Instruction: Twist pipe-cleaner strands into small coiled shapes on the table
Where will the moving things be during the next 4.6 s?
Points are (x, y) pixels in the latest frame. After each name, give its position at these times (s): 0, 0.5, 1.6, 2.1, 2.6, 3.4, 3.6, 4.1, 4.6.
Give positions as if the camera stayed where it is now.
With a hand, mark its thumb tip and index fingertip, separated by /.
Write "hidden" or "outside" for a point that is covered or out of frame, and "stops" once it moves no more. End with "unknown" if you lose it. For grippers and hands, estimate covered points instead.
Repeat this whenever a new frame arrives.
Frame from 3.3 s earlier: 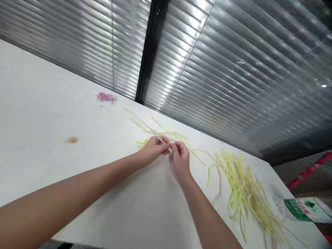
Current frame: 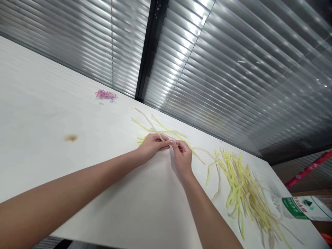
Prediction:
beige pipe cleaner: (155, 129) (157, 128) (167, 129) (172, 131) (168, 130) (165, 132) (166, 132) (177, 136) (167, 133)
left hand: (173, 141)/(170, 143) (173, 141)/(169, 145) (172, 141)/(170, 142) (173, 144)/(171, 144) (172, 141)/(169, 142) (174, 142)/(171, 145) (173, 141)/(171, 146) (171, 144)/(170, 151) (174, 141)/(172, 145)

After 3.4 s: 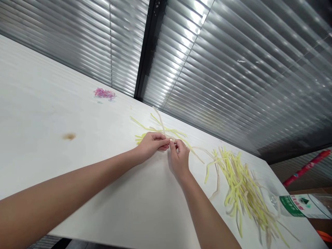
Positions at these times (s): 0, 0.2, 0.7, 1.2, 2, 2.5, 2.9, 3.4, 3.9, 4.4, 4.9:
beige pipe cleaner: (164, 131) (165, 131) (176, 135) (166, 132) (169, 134) (166, 135) (169, 139) (169, 139) (172, 142) (171, 142) (172, 140)
left hand: (173, 141)/(170, 144) (172, 140)/(170, 146) (170, 143)/(169, 150) (173, 140)/(171, 144) (169, 142)/(168, 147) (172, 140)/(169, 146) (171, 142)/(164, 149) (172, 141)/(165, 149) (171, 138)/(169, 143) (173, 142)/(170, 146) (173, 140)/(170, 143)

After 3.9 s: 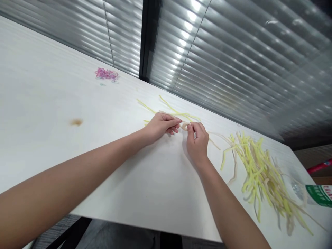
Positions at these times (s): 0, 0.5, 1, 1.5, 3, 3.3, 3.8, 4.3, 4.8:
left hand: (183, 121)/(180, 127) (186, 126)/(181, 130) (185, 124)/(182, 127) (185, 125)/(183, 119) (184, 122)/(179, 133) (186, 127)/(180, 136) (188, 127)/(181, 137) (186, 134)/(181, 142) (186, 131)/(185, 134)
right hand: (190, 126)/(186, 129) (186, 127)/(184, 131) (186, 126)/(185, 131) (193, 124)/(190, 130) (188, 127)/(186, 133) (190, 126)/(187, 131) (192, 126)/(187, 128) (189, 126)/(183, 126) (194, 125)/(188, 118)

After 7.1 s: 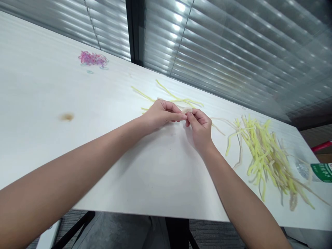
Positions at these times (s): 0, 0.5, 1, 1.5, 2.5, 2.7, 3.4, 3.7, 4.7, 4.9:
beige pipe cleaner: (186, 113) (184, 118) (183, 118) (181, 115) (196, 102) (197, 101) (192, 102) (190, 101) (183, 105) (186, 106)
small bunch of yellow pipe cleaners: (145, 110) (145, 110) (145, 110) (151, 110) (163, 111) (166, 110) outside hidden hidden hidden
left hand: (186, 117)/(180, 118) (185, 128)/(178, 123) (184, 127)/(175, 122) (182, 122)/(171, 116) (158, 116)/(157, 104) (158, 115)/(155, 107) outside/(2, 70) unknown
right hand: (188, 113)/(185, 116) (184, 118)/(181, 123) (183, 119)/(180, 121) (185, 116)/(182, 121) (202, 104)/(196, 112) (202, 104)/(196, 112) (197, 104)/(192, 111) (193, 106)/(188, 109) (191, 110)/(190, 108) (190, 110)/(189, 106)

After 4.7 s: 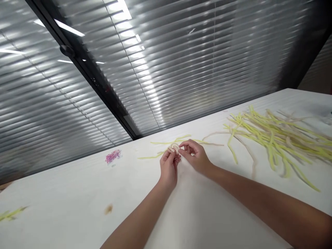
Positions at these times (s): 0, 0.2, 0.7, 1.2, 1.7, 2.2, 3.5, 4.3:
beige pipe cleaner: (175, 149) (177, 148) (176, 147) (176, 145) (177, 147) (177, 147) (179, 146) (183, 154)
left hand: (177, 149)/(177, 150) (177, 149)/(178, 150) (172, 146)/(177, 147) (169, 145)/(176, 144) (176, 146)/(179, 146) (177, 147)/(180, 146) (180, 149)/(183, 150) (177, 151)/(183, 149)

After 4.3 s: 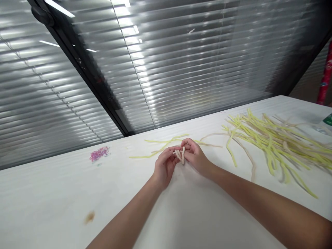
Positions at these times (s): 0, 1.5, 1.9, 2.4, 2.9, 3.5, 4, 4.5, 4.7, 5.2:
beige pipe cleaner: (180, 155) (176, 153) (172, 154) (167, 157) (164, 162) (179, 146) (161, 160) (155, 172) (153, 177) (154, 181)
left hand: (174, 152)/(180, 150) (170, 146)/(176, 149) (168, 148)/(171, 150) (167, 149)/(170, 149) (161, 167)/(165, 171) (145, 164)/(148, 165) (171, 172)/(174, 172) (164, 170)/(168, 170) (164, 173)/(166, 172) (157, 175)/(163, 174)
right hand: (182, 153)/(183, 147) (179, 147)/(178, 146) (179, 147)/(178, 145) (181, 149)/(177, 149) (185, 143)/(180, 142) (192, 138)/(188, 137) (180, 153)/(179, 150) (172, 164)/(169, 160) (171, 164)/(168, 160) (170, 170)/(167, 164)

